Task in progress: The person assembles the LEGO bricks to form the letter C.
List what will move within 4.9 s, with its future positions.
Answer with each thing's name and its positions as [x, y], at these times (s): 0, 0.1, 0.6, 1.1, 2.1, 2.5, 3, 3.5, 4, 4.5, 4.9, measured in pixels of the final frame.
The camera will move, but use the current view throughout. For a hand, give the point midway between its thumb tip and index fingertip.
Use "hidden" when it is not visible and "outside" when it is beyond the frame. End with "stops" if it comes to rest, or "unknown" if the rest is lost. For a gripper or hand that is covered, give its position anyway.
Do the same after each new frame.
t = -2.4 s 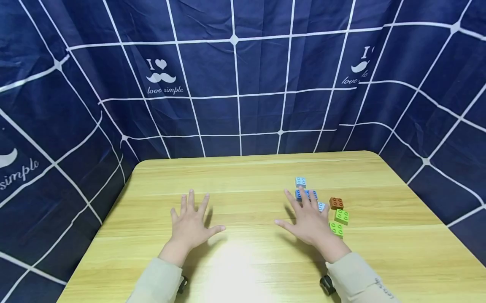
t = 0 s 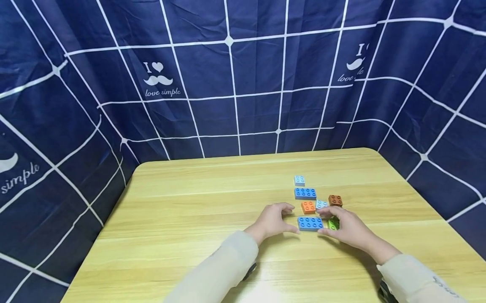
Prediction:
long blue 2x4 brick: [311, 224] [311, 224] [310, 223] [307, 223] [267, 216] [255, 222] [250, 225] stops
left hand: [306, 221] [308, 223] [313, 227] [309, 226] [268, 219] [256, 225] [252, 230] stops
right hand: [326, 223] [326, 224] [326, 225] [322, 224] [280, 219] [269, 224] [264, 228] [263, 229] [279, 218] [312, 214] [331, 220]

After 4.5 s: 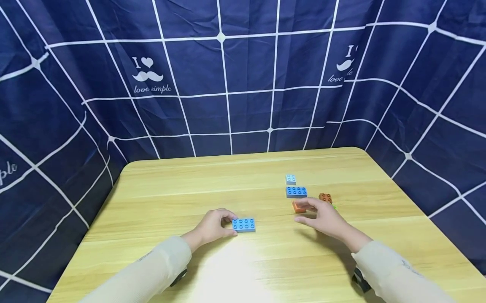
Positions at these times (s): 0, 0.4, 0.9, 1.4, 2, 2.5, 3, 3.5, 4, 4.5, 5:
lime green square brick: [324, 223] [324, 223] [324, 223] [325, 224] [302, 217] [267, 217] [242, 221] [234, 221] stops
right hand: [304, 212] [322, 218] [330, 223] [332, 226] [309, 218] [273, 218] [247, 223] [239, 224] stops

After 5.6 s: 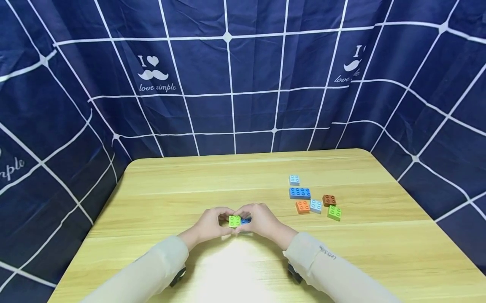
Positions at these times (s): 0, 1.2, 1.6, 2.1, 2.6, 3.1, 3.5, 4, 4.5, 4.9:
lime green square brick: [334, 213] [334, 213] [334, 213] [334, 213] [334, 213] [335, 214] [334, 215] [312, 212] [275, 214] [261, 222]
right hand: [241, 225] [259, 214] [290, 207] [325, 206] [344, 211] [343, 214] [344, 215] [320, 213] [282, 215] [267, 223]

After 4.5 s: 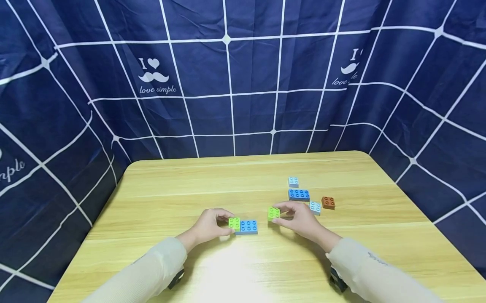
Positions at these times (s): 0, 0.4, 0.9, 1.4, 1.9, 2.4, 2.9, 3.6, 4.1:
lime green square brick: [273, 215] [259, 222] [256, 225] stops
right hand: [280, 216] [266, 224] [261, 228] [261, 229] [260, 227] [284, 214] [320, 204] [337, 202] [335, 207]

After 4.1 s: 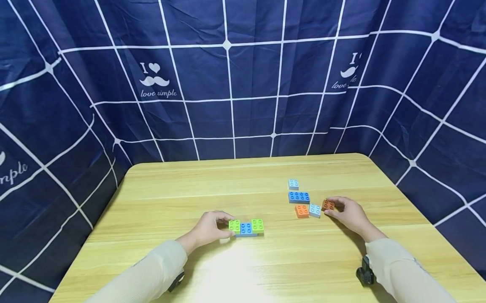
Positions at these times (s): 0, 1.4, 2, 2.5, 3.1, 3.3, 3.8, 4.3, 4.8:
brown square brick: [328, 205] [267, 208] [241, 218] [233, 222] stops
right hand: [335, 206] [272, 209] [245, 221] [238, 225] [239, 227] [239, 227] [239, 227] [240, 228] [249, 216]

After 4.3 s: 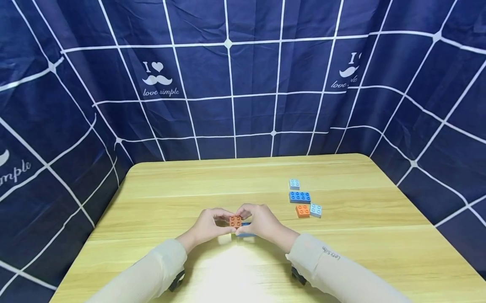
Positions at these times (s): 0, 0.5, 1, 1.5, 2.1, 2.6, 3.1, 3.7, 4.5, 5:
pale blue square brick: [316, 210] [316, 210] [316, 210] [316, 210] [315, 209] [316, 207] [295, 197] [257, 209] [237, 216] [238, 219]
right hand: [242, 227] [251, 215] [287, 205] [315, 204] [322, 209] [324, 209] [303, 198] [262, 211] [243, 220] [243, 223]

